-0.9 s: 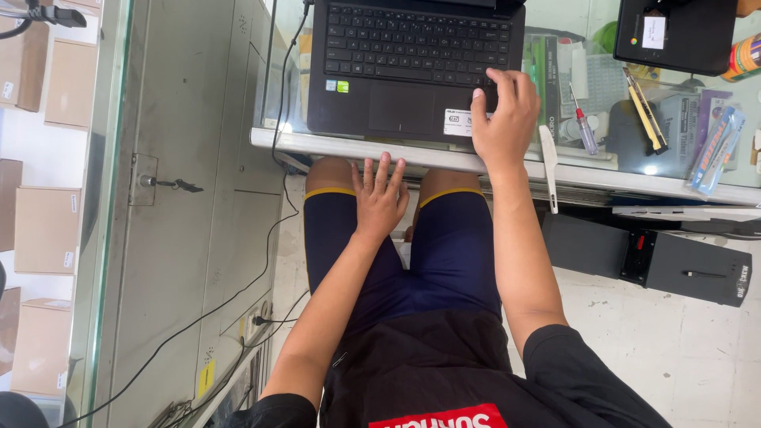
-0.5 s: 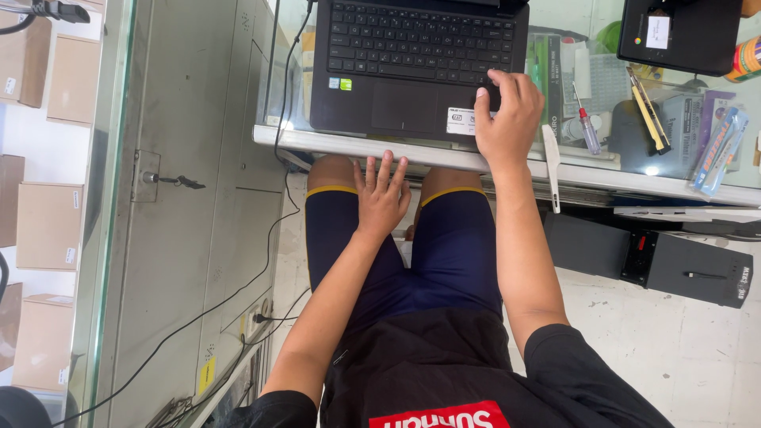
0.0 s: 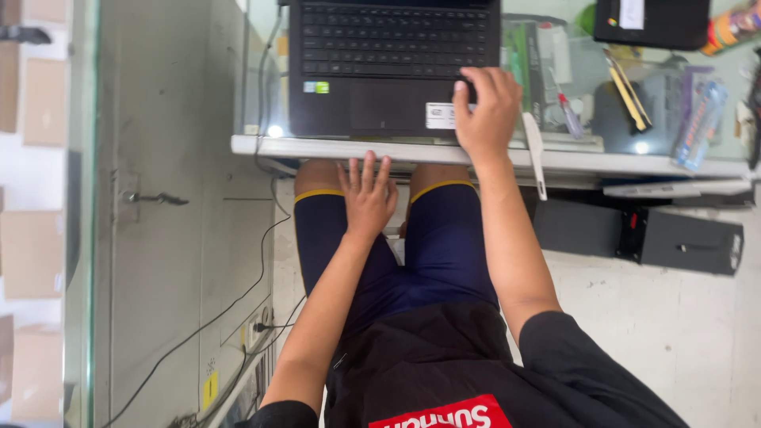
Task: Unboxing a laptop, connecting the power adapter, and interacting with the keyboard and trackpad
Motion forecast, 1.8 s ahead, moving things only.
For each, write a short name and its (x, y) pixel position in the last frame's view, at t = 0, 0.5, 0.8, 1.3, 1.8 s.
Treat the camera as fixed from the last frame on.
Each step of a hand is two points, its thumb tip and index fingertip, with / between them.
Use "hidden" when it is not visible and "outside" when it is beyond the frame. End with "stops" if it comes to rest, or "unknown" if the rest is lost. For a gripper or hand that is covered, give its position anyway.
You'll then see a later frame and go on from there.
right hand: (463, 80)/(462, 72) (476, 88)/(472, 68) (474, 86)/(466, 74) (475, 82)/(476, 72) (477, 84)/(479, 79)

